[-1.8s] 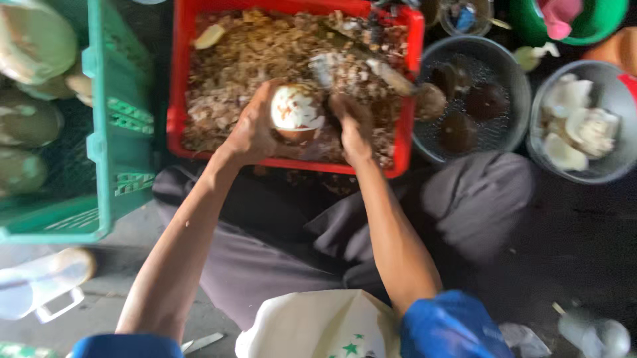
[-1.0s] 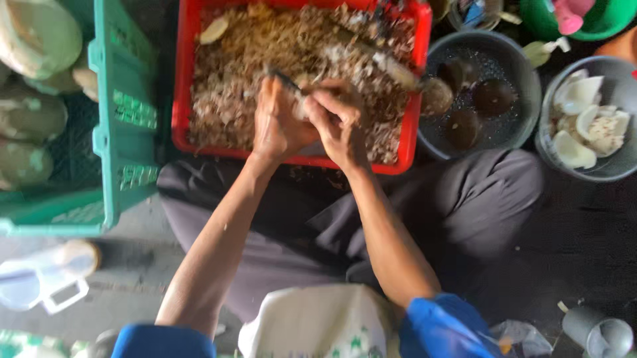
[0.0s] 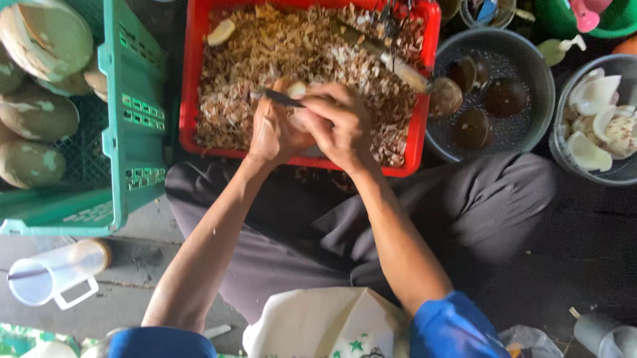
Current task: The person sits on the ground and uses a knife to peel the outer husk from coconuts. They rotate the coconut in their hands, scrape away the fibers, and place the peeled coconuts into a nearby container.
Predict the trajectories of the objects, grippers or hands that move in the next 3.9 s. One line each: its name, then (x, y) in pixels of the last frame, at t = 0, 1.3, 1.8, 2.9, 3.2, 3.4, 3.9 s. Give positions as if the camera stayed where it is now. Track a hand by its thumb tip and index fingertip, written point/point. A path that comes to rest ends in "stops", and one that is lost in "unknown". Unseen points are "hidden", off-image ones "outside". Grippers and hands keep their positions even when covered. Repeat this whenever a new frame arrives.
small dark peeling knife: (286, 99) hidden (337, 82) (291, 85) (287, 68) (294, 86) (335, 66)
left hand: (323, 128)/(297, 84) (323, 127)/(278, 74) (311, 126)/(285, 84) (327, 126)/(290, 64) (324, 129)/(287, 67) (328, 125)/(285, 69) (328, 132)/(271, 74)
right hand: (314, 102)/(312, 95) (324, 89)/(317, 87) (341, 94)/(333, 92) (319, 88)/(317, 82) (320, 84)/(319, 84) (318, 86)/(317, 80) (344, 85)/(337, 90)

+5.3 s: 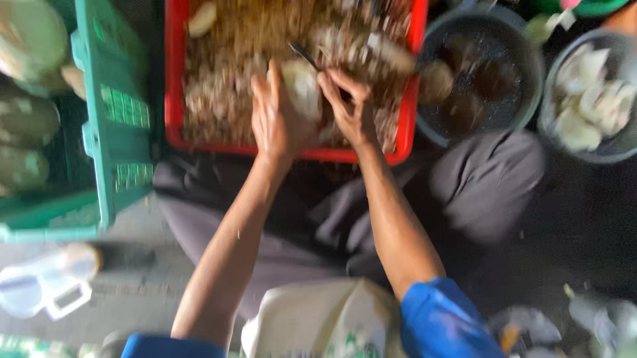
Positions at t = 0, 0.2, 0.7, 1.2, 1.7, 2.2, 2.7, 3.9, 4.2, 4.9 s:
small dark peeling knife: (307, 58) (298, 63) (278, 76) (293, 68) (307, 59) (274, 78) (280, 81) (330, 69) (326, 70) (312, 61)
left hand: (319, 108)/(269, 63) (326, 115)/(268, 66) (318, 121)/(289, 59) (321, 110)/(285, 59) (323, 110)/(282, 62) (323, 115)/(284, 59) (324, 109)/(284, 62) (322, 120)/(283, 63) (322, 126)/(279, 64) (323, 113)/(288, 63)
right hand: (313, 88)/(312, 82) (322, 90)/(321, 90) (317, 89)/(315, 80) (318, 83)/(313, 78) (325, 85)/(322, 80) (310, 85)/(309, 78) (312, 80)/(311, 70) (335, 82)/(330, 76) (337, 80)/(330, 77) (307, 75)/(305, 76)

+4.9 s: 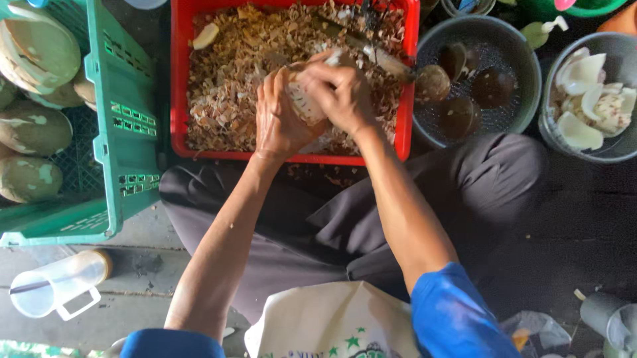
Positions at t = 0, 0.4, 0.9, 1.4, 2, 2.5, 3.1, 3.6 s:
partly peeled white coconut: (304, 97) (306, 100) (305, 103) (303, 106) (297, 108) (289, 100) (296, 96) (292, 101)
small dark peeling knife: (311, 66) (303, 61) (321, 69) (321, 84) (328, 74) (273, 97) (299, 59) (322, 68)
left hand: (323, 117)/(287, 68) (321, 122)/(283, 69) (321, 119)/(286, 64) (329, 119)/(282, 63) (305, 137)/(278, 69) (316, 115)/(273, 63) (308, 117)/(265, 73) (302, 134)/(275, 55)
right hand: (306, 79)/(305, 81) (317, 79)/(314, 67) (333, 86)/(328, 83) (334, 93)/(328, 101) (338, 94)/(327, 95) (306, 86)/(302, 78) (310, 82)/(306, 80) (328, 87)/(317, 93)

